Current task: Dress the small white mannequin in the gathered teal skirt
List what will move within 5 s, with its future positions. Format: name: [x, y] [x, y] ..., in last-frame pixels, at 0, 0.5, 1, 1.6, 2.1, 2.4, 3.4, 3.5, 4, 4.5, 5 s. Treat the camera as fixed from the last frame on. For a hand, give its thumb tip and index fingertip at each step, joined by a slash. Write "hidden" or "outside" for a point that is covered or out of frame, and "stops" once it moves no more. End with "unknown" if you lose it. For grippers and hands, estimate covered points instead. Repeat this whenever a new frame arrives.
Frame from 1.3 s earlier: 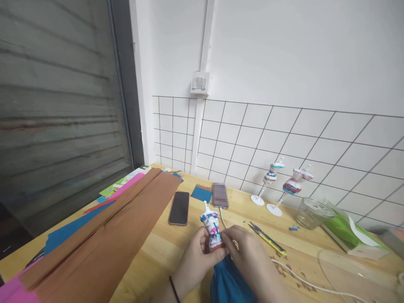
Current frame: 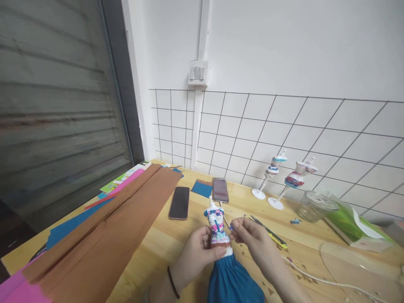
left hand: [230, 250]/[226, 235] [229, 249]/[230, 238] [226, 246]/[226, 236] [229, 248]/[224, 236] [233, 253]/[231, 239] [223, 238]/[220, 237] [216, 233]/[222, 248] [215, 234]/[222, 249] [211, 230]/[218, 237] [214, 229]/[217, 239] [208, 222]/[211, 226]
right hand: [231, 219]/[231, 233] [236, 230]/[234, 235] [260, 225]/[260, 224] [283, 209]/[284, 214] [233, 232]/[231, 242] [223, 238]/[226, 252] [216, 244]/[221, 255] [216, 244]/[221, 256] [221, 241]/[212, 236] [219, 242]/[214, 237] [229, 236]/[218, 229]

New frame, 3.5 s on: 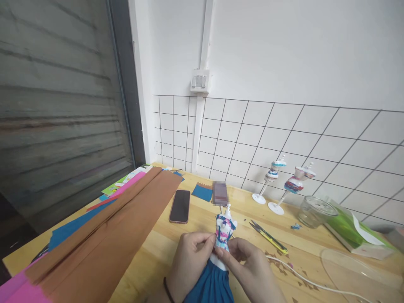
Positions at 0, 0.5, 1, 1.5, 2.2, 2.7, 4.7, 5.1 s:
small white mannequin with teal skirt: [218, 263] [219, 260] [218, 259] [224, 256] [223, 260] [223, 263] [312, 225] [314, 232]
left hand: [217, 237]/[223, 253] [212, 233]/[219, 240] [215, 232]/[218, 242] [209, 225]/[213, 229] [215, 235]/[223, 242] [213, 232]/[216, 241] unknown
right hand: [217, 247]/[222, 259] [222, 244]/[213, 240] [220, 244]/[215, 240] [230, 239]/[219, 233] [223, 244]/[219, 242] [221, 246]/[221, 249] [334, 214]/[318, 210] [339, 211]/[319, 210]

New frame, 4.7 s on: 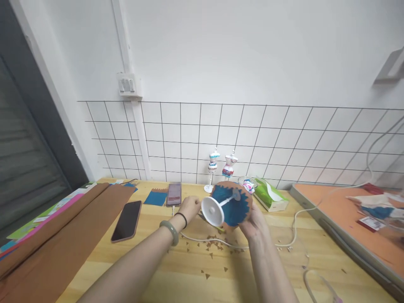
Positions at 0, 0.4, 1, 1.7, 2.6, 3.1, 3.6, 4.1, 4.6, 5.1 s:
small white mannequin with teal skirt: [231, 204] [227, 209] [191, 238] [186, 237] [174, 237] [176, 235] [168, 238] [152, 222] [166, 236] [169, 236]
yellow thread snips: [210, 225] [210, 225] [210, 225] [210, 225] [210, 225] [207, 223] [204, 221] [202, 219] [178, 227] [179, 228]
brown zigzag paper strip: hidden hidden [189, 221] [186, 221] [176, 216] [176, 221] [170, 216] [153, 201] [169, 212] [172, 213]
right hand: [242, 190]/[235, 190] [240, 188]/[231, 191] [195, 214]/[189, 207] [191, 214]/[185, 209] [185, 218]/[185, 219] [182, 226]/[178, 223] [187, 218]/[183, 222] [200, 217]/[203, 215] [179, 227]/[179, 227] [180, 230]/[179, 226]

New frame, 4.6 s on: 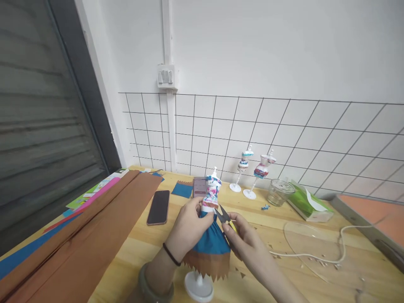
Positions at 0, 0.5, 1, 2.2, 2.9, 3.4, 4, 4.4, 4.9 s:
small white mannequin with teal skirt: [208, 227] [213, 228] [217, 232] [203, 223] [231, 243] [231, 237] [229, 235] [228, 233] [237, 239]
yellow thread snips: [227, 221] [231, 222] [235, 222] [237, 225] [252, 258] stops
brown zigzag paper strip: [210, 205] [214, 206] [217, 209] [204, 201] [233, 224] [230, 220] [227, 215] [226, 212] [225, 219]
left hand: [212, 211]/[215, 202] [218, 214]/[221, 210] [222, 219]/[225, 217] [210, 208]/[202, 190] [230, 227]/[223, 205] [225, 222]/[230, 234] [222, 215]/[230, 220] [225, 214]/[229, 218] [225, 213]/[225, 219]
right hand: [224, 221]/[219, 221] [225, 224]/[220, 220] [227, 224]/[223, 221] [233, 230]/[229, 227] [237, 214]/[231, 229] [231, 223]/[236, 235] [236, 217]/[232, 225] [233, 221]/[237, 231] [243, 219]/[239, 229]

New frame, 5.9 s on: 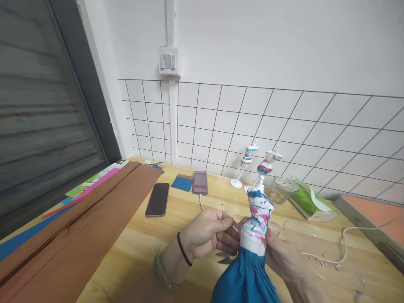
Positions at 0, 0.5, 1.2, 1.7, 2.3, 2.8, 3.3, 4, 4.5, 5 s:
small white mannequin with teal skirt: [252, 251] [241, 247] [232, 241] [221, 250] [215, 222] [218, 212] [210, 213] [180, 193] [177, 193] [185, 197]
brown zigzag paper strip: [236, 225] hidden hidden [225, 246] [238, 222] [238, 218] [260, 216] [239, 193] [240, 197] [241, 197]
left hand: [234, 217]/[235, 230] [233, 218]/[235, 228] [238, 236]/[231, 199] [221, 241]/[231, 214] [219, 210]/[218, 192] [221, 208]/[220, 196] [213, 196]/[210, 188] [178, 172]/[175, 166] [176, 172]/[172, 165] [186, 177]/[182, 168]
right hand: [264, 228]/[244, 226] [251, 224]/[241, 236] [242, 221]/[227, 219] [244, 235]/[238, 220] [257, 238]/[250, 233] [255, 234]/[249, 236] [301, 243]/[285, 226] [243, 191]/[244, 191] [238, 197]/[238, 195] [242, 199]/[245, 194]

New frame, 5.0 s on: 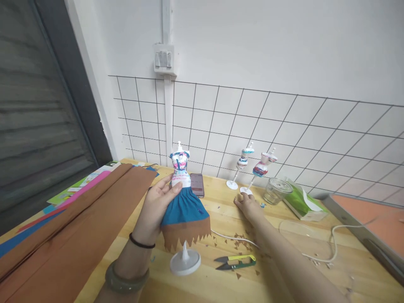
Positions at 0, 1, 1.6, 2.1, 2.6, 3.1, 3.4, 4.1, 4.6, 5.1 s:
small white mannequin with teal skirt: [183, 204] [212, 231] [223, 237] [219, 230] [193, 211] [213, 231] [219, 234] [227, 237] [228, 241] [225, 238]
yellow thread snips: [236, 262] [236, 262] [236, 262] [236, 262] [227, 264] [251, 226] [241, 224] [241, 221] [246, 216] [240, 221]
left hand: [184, 182]/[179, 173] [220, 212]/[211, 193] [233, 223]/[221, 200] [224, 219]/[216, 197] [200, 193]/[191, 179] [222, 213]/[214, 194] [231, 218]/[221, 198] [236, 224]/[231, 206] [234, 229]/[235, 215] [231, 222]/[226, 207]
right hand: [238, 201]/[241, 195] [245, 207]/[239, 204] [241, 217]/[228, 209] [247, 208]/[242, 218] [234, 259]/[233, 272] [250, 228]/[243, 230] [236, 227]/[231, 223] [238, 225]/[232, 220] [245, 219]/[240, 216] [236, 223]/[230, 222]

